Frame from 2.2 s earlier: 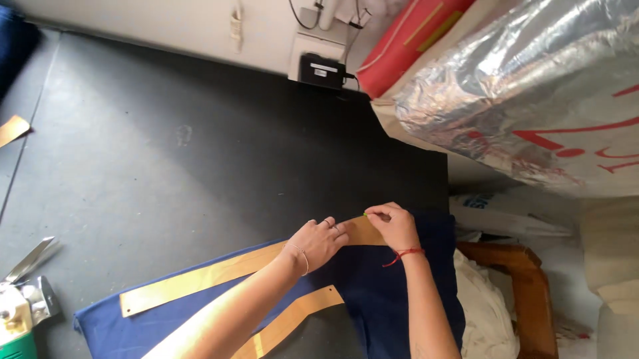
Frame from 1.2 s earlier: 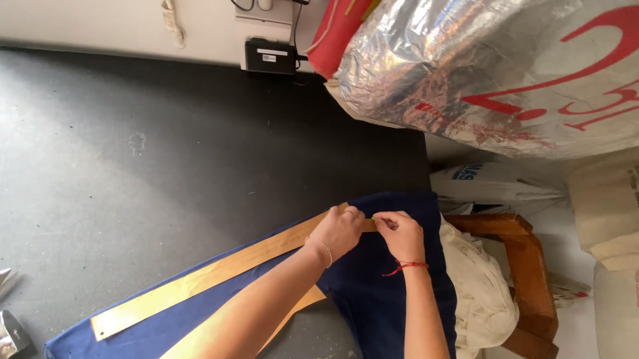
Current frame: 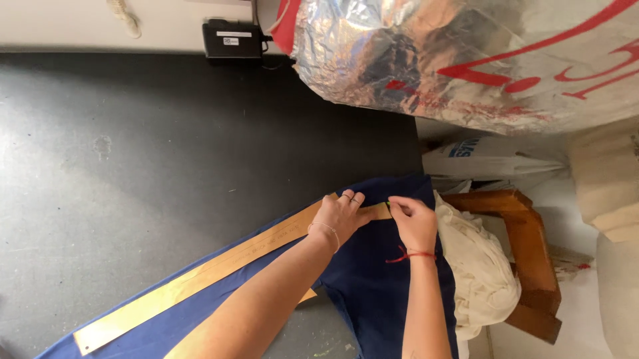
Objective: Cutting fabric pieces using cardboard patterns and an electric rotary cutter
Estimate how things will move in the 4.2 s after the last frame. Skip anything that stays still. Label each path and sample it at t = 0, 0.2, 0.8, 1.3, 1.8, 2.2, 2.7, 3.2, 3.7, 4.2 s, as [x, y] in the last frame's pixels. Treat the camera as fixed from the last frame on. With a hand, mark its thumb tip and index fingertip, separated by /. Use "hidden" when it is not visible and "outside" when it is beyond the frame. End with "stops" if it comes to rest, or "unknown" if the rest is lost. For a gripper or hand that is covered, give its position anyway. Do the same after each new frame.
small green tailor's chalk: [387, 204] [387, 203] [366, 222] [390, 221] [355, 227] [322, 234] [249, 263] [306, 240] outside outside
left hand: [346, 220]/[370, 213] [352, 219]/[377, 212] [362, 216]/[373, 202] [358, 219]/[379, 211] [357, 208]/[371, 206] [315, 215]/[320, 213] [223, 267]/[252, 251] [225, 265]/[252, 250] outside/[81, 354] outside
right hand: [393, 206]/[391, 198] [393, 208]/[392, 199] [368, 227]/[369, 217] [388, 221]/[404, 217] [319, 238]/[327, 231] [325, 236]/[335, 233] [257, 263]/[262, 260] [304, 243]/[312, 237] [118, 352]/[119, 346] outside

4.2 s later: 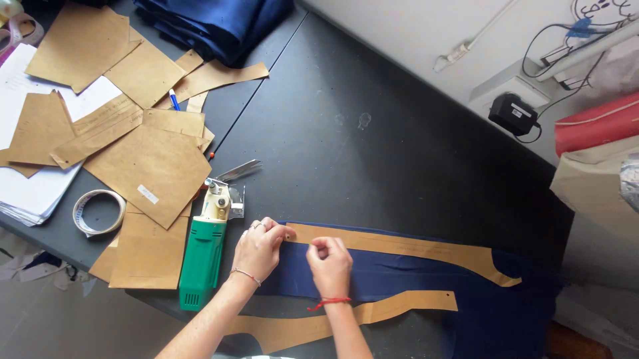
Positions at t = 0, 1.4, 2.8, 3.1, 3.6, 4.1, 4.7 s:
long cardboard pattern with straight end: [401, 245] [401, 245] [411, 214] [397, 185] [378, 183] stops
curved cardboard pattern with tape patch: [318, 327] [336, 312] [358, 172] stops
small green tailor's chalk: [313, 244] outside hidden hidden [411, 334] stops
green electric rotary cutter: [206, 244] [206, 244] [206, 244] [206, 244] [210, 237] [276, 310] outside
left hand: [277, 238]/[290, 236] [304, 349]/[308, 317] [353, 243]/[358, 231] [268, 294]/[275, 287] [156, 237]/[169, 231] [193, 269]/[192, 271] [260, 316]/[277, 294]
right hand: [315, 248]/[312, 246] [415, 358]/[414, 350] [415, 214]/[416, 221] [406, 185]/[406, 190] [180, 244]/[224, 221] [252, 322]/[276, 288] outside/[305, 355]

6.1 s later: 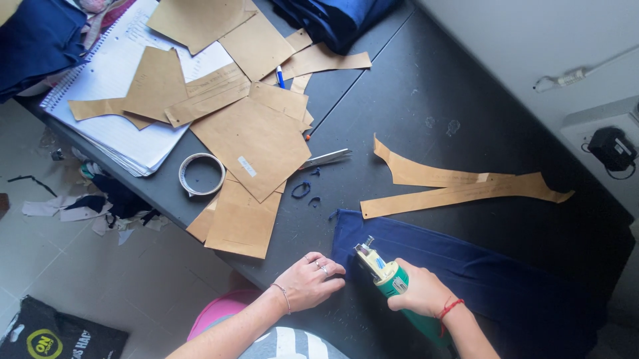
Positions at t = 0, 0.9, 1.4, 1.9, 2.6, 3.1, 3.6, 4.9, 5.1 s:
green electric rotary cutter: [393, 282] [347, 296] [349, 261] [357, 288] [355, 338] [338, 296] [346, 292] [384, 304] [398, 304]
small blue fabric scrap: hidden hidden [319, 272] [124, 211] hidden hidden hidden hidden hidden
left hand: [335, 289]/[343, 281] [308, 272]/[318, 270] [300, 274]/[310, 277] [90, 214]/[106, 216] [368, 261]/[375, 268] [369, 259]/[373, 265] [371, 259]/[375, 264] [383, 255]/[383, 261] [381, 256]/[383, 262]
right hand: [384, 305]/[386, 277] [331, 303]/[342, 292] [328, 258]/[337, 260] [340, 288]/[346, 286] [354, 316]/[347, 323] [335, 259]/[322, 265] [355, 259]/[336, 261] [409, 288]/[384, 285] [423, 285]/[396, 283]

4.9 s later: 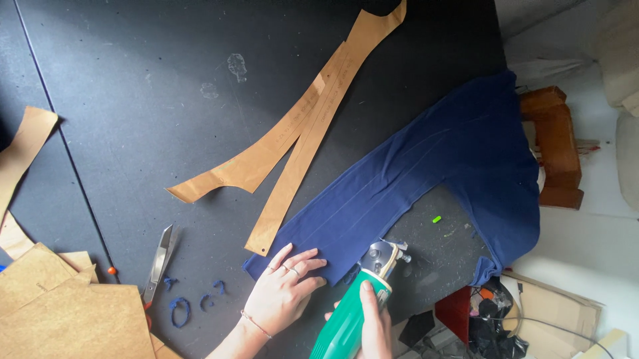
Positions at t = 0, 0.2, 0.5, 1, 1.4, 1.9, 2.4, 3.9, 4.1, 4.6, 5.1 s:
green electric rotary cutter: [361, 299] [371, 289] [382, 275] [398, 260] [410, 246] [421, 229] [436, 210] [523, 179] [528, 172] [529, 160] [521, 152]
left hand: [316, 284]/[322, 286] [316, 284]/[323, 286] [316, 284]/[324, 285] [319, 287]/[327, 285] [326, 283]/[328, 279] [320, 284]/[329, 278] [323, 278]/[329, 279] [346, 269]/[327, 262] [407, 245]/[395, 249] [462, 194]/[467, 169] [459, 195]/[465, 169]
right hand: [364, 280]/[345, 291] [372, 268]/[352, 279] [388, 252]/[367, 264] [408, 235]/[387, 247] [418, 227]/[398, 238] [430, 209]/[409, 222] [446, 188]/[426, 204] [513, 183]/[507, 180] [520, 175]/[509, 169] [521, 165]/[511, 162] [514, 155]/[500, 151]

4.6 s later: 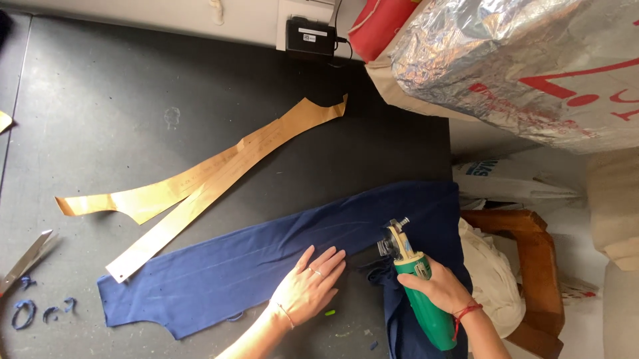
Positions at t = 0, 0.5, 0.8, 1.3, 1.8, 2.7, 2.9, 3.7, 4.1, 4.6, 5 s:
green electric rotary cutter: [415, 274] [412, 263] [425, 258] [425, 230] [403, 224] [350, 238] [338, 245] [265, 274] [226, 290] [175, 310] [134, 319]
left hand: [336, 289]/[345, 263] [336, 289]/[345, 263] [336, 289]/[344, 265] [331, 283]/[343, 265] [330, 286]/[342, 265] [324, 290]/[338, 271] [300, 307]/[315, 292] [200, 337]/[202, 326] [149, 355]/[152, 345] outside/[128, 350] outside/[119, 354]
right hand: [401, 276]/[404, 271] [397, 263]/[399, 256] [417, 272]/[414, 257] [431, 252]/[416, 227] [417, 244]/[399, 224] [364, 258]/[351, 237] [351, 265]/[337, 242] [272, 302]/[266, 273] [226, 325]/[227, 287] [168, 348]/[182, 308] [120, 358]/[143, 316]

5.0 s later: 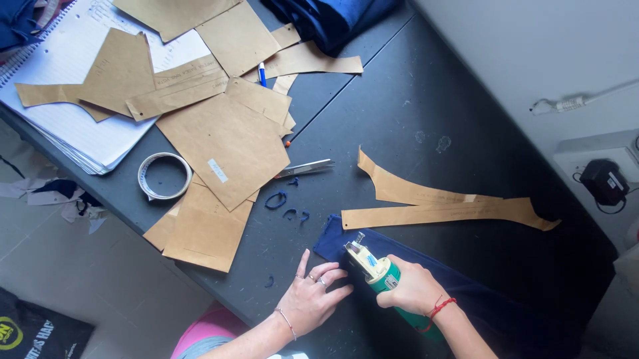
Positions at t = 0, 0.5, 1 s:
green electric rotary cutter: [386, 278] [351, 251] [442, 355]
left hand: [336, 298]/[350, 290] [336, 296]/[346, 291] [329, 268]/[324, 260]
right hand: [376, 302]/[379, 277] [345, 271]/[347, 246] outside/[410, 356]

